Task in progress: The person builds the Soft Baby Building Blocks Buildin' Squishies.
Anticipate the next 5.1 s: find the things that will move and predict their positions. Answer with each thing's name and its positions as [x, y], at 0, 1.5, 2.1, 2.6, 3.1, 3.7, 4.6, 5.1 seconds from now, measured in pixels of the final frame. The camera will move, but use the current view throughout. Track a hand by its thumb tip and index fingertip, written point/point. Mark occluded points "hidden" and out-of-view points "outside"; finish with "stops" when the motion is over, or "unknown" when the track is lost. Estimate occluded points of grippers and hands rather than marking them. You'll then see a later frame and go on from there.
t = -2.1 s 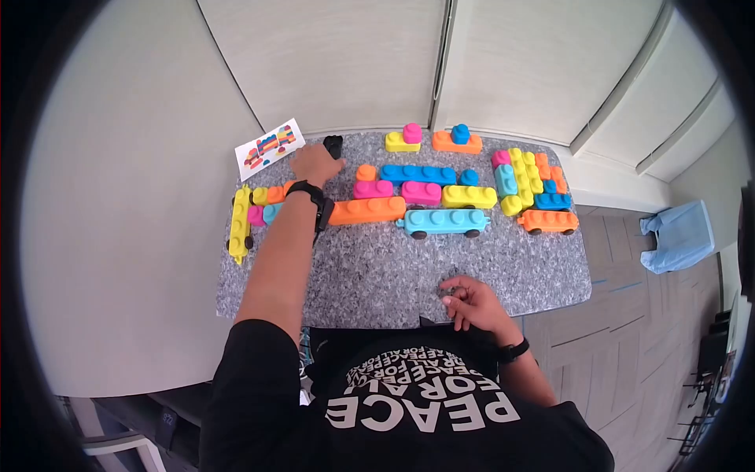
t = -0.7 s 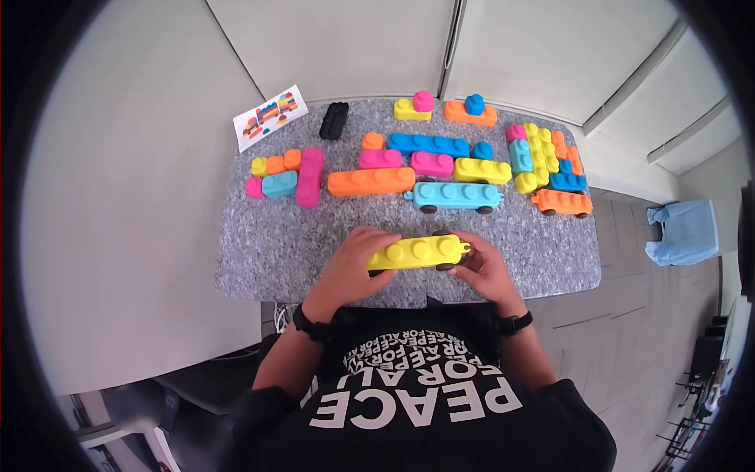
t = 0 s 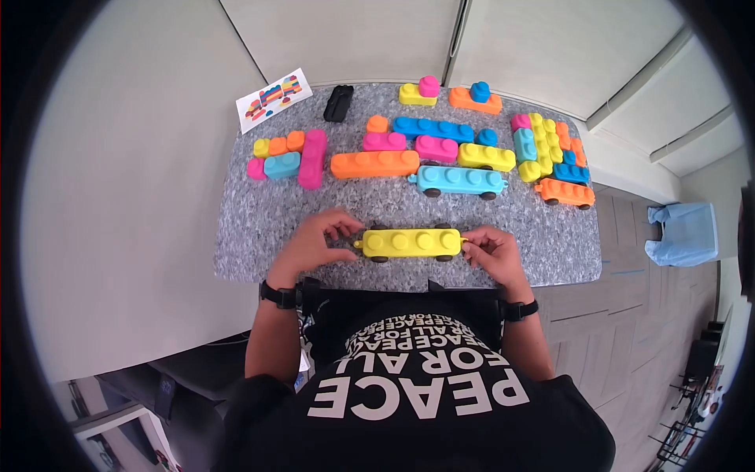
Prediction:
pink three-stud block: [313, 158] [312, 156] [410, 207] [428, 233] [430, 236] stops
pink single-stud block: [256, 169] [256, 169] [256, 169] [256, 169] [256, 169] [256, 169] [255, 170] [349, 223]
left hand: [355, 258]/[360, 228] [315, 179]/[301, 167] [370, 223]/[378, 197] [396, 237]/[408, 220] [397, 263]/[406, 229] [397, 260]/[401, 239] [254, 182]/[251, 162] [347, 236]/[351, 206]
right hand: [463, 247]/[461, 238] [468, 240]/[467, 231] [471, 234]/[480, 195] [456, 245]/[455, 218] [460, 250]/[460, 228] [456, 251]/[458, 236] [460, 247]/[463, 223] [454, 247]/[456, 222]

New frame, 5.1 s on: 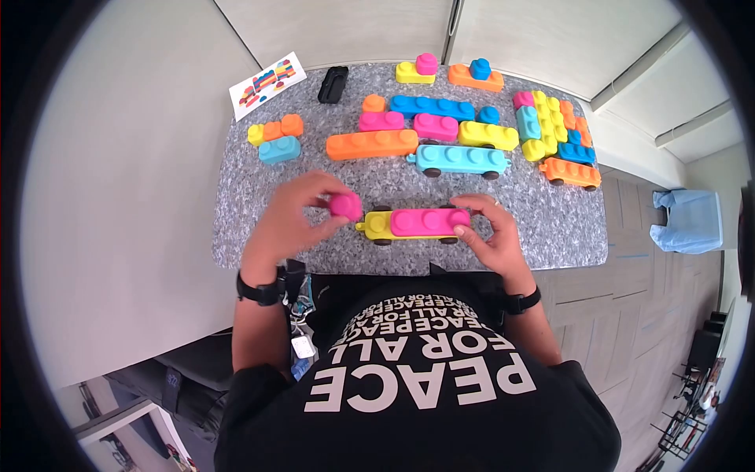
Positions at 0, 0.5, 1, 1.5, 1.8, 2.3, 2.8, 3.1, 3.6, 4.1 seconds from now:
yellow wheeled base: [408, 234] [410, 235] [411, 234] [414, 234] [418, 234] [420, 235] [420, 235] [420, 235] [433, 237] [432, 236]
pink single-stud block: [344, 206] [376, 221] stops
light blue two-stud block: [280, 150] [280, 150] [280, 150] [280, 150] [280, 150] [280, 150] [325, 154] [445, 212] [451, 212] [451, 214]
left hand: [343, 220]/[346, 189] [374, 234]/[380, 209] [384, 243]/[387, 207] [391, 244]/[391, 207] [370, 220]/[363, 180] [267, 161]/[270, 141] [309, 165]/[307, 138] [430, 228]/[437, 188] [423, 241]/[425, 198] [424, 240]/[424, 203]
right hand: [455, 229]/[457, 203] [451, 234]/[451, 210] [446, 239]/[450, 210] [447, 241]/[452, 210] [457, 235]/[464, 199] [475, 226]/[479, 199] [472, 218]/[481, 183] [444, 234]/[447, 187] [450, 228]/[448, 198] [453, 225]/[449, 208]

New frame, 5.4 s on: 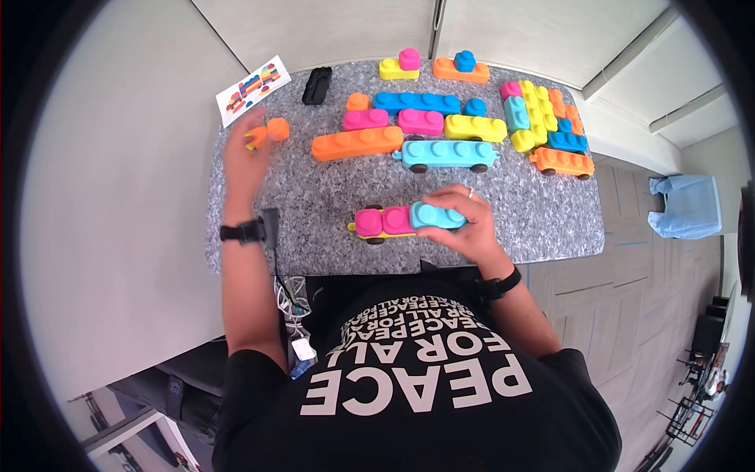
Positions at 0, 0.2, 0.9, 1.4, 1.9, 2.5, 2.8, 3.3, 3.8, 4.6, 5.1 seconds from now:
yellow single-stud block: [249, 144] [243, 139] [340, 177] [393, 212] [392, 215] stops
orange single-stud block: [258, 136] [258, 136] [258, 136] [258, 136] [258, 136] [258, 136] [258, 136] [262, 135] [277, 126] [408, 200] [420, 211]
orange single-stud block: [277, 129] [277, 129] [277, 129] [277, 129] [277, 129] [277, 129] [277, 129] [278, 130] [303, 115] [467, 200] [455, 203]
left hand: [274, 137]/[262, 111] [245, 146]/[243, 120] [348, 201]/[343, 161] [396, 236]/[401, 198] [401, 239]/[402, 201] [401, 239]/[396, 201] [342, 202]/[327, 163] [272, 147]/[271, 116] [303, 138]/[292, 107] [411, 223]/[417, 175] [420, 232]/[427, 195]
right hand: [418, 234]/[426, 205] [418, 233]/[426, 204] [417, 234]/[423, 205] [414, 234]/[423, 205] [414, 233]/[422, 205] [411, 237]/[421, 196] [459, 215]/[465, 163] [468, 206]/[473, 172] [458, 209]/[471, 167] [461, 219]/[469, 183] [449, 222]/[455, 188]

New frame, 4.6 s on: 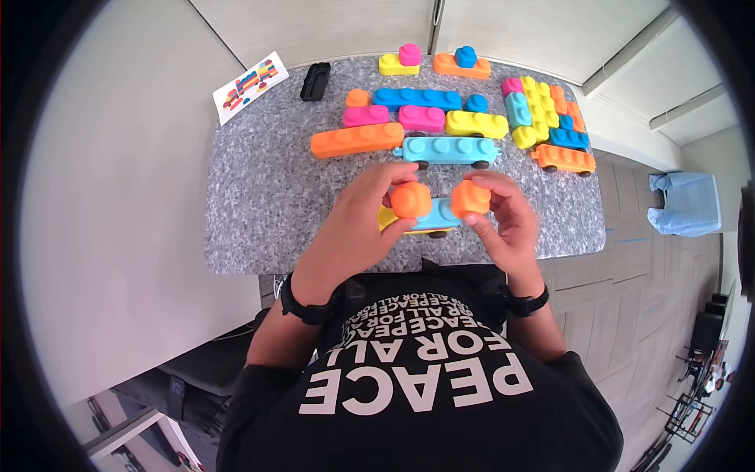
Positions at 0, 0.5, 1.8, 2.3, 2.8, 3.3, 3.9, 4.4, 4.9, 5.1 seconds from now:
yellow wheeled base: [419, 231] [419, 231] hidden hidden [308, 231] [401, 219] [386, 220] [382, 223] [361, 216] [361, 220]
pink single-stud block: hidden hidden hidden hidden [320, 225] [303, 226] [292, 227] [288, 228] hidden hidden
light blue two-stud block: [439, 214] [439, 214] [423, 228] [401, 231] hidden hidden hidden hidden [352, 211] [353, 213]
yellow single-stud block: [387, 218] [387, 218] [383, 218] [365, 222] hidden hidden hidden hidden hidden hidden
orange single-stud block: [410, 199] [423, 209] [409, 212] [387, 214] hidden hidden hidden hidden hidden hidden
orange single-stud block: [471, 198] [458, 201] [442, 210] [420, 211] [416, 213] [393, 213] [378, 215] [372, 216] [335, 206] [340, 208]
light blue wheeled base: [449, 149] [449, 149] [449, 149] [449, 149] [449, 149] [449, 149] [449, 149] [446, 154] [429, 206] [424, 208]
left hand: [413, 222]/[420, 173] [422, 231]/[429, 193] [411, 232]/[414, 194] [389, 242]/[388, 200] [432, 243]/[420, 183] [411, 236]/[387, 201] [382, 242]/[371, 201] [374, 236]/[367, 200] [347, 225]/[334, 191] [350, 228]/[338, 193]
right hand: [464, 217]/[473, 182] [451, 220]/[458, 187] [427, 234]/[433, 193] [404, 238]/[408, 201] [425, 241]/[436, 173] [441, 237]/[456, 166] [459, 183]/[469, 145] [448, 173]/[441, 142] [437, 221]/[425, 194] [432, 223]/[419, 196]

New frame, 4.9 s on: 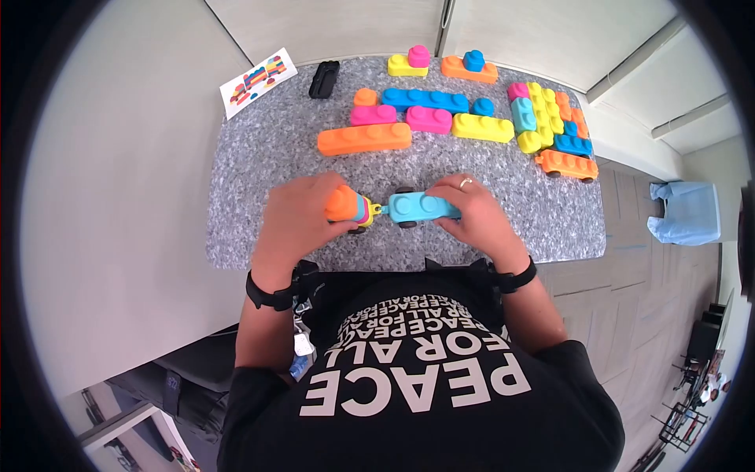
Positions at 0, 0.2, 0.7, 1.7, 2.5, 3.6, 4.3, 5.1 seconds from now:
yellow wheeled base: [369, 214] [369, 217] [349, 212] [298, 223] stops
light blue two-stud block: [359, 209] [360, 211] [344, 206] [312, 213] stops
orange single-stud block: [342, 203] [346, 206] [329, 199] [317, 190] stops
light blue wheeled base: [434, 206] [430, 208] [415, 202] [407, 204] stops
long orange four-stud block: [365, 138] [365, 138] [365, 138] [365, 138] [411, 181] [407, 201] [408, 191] [414, 189]
left hand: [353, 223]/[341, 188] [355, 226]/[346, 190] [338, 219]/[325, 184] [380, 271]/[378, 220] [378, 233]/[377, 195] [375, 241]/[375, 206] [397, 239]/[385, 186] [389, 229]/[354, 174]
right hand: [442, 221]/[431, 195] [437, 224]/[425, 196] [425, 220]/[417, 192] [407, 162]/[398, 124] [464, 188]/[456, 174] [440, 233]/[437, 197] [445, 206]/[443, 180] [486, 109]/[487, 90]

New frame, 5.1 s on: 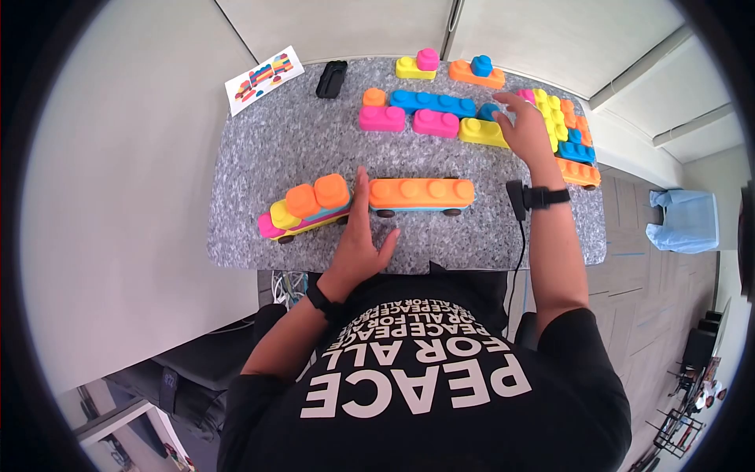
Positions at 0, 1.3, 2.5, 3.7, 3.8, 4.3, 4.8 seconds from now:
long orange four-stud block: [421, 192] [414, 189] [417, 189] [420, 201] [419, 203] [417, 204] [413, 206]
blue single-stud block: [488, 112] [381, 181] stops
yellow three-stud block: [485, 132] [485, 132] [485, 132] [439, 179] [433, 184] [429, 186] [429, 190]
right hand: [494, 114]/[495, 96] [386, 199]/[382, 166] [386, 198]/[388, 151] [447, 194]/[439, 164] [441, 200]/[431, 170] [436, 204]/[427, 173] [431, 209]/[423, 178]

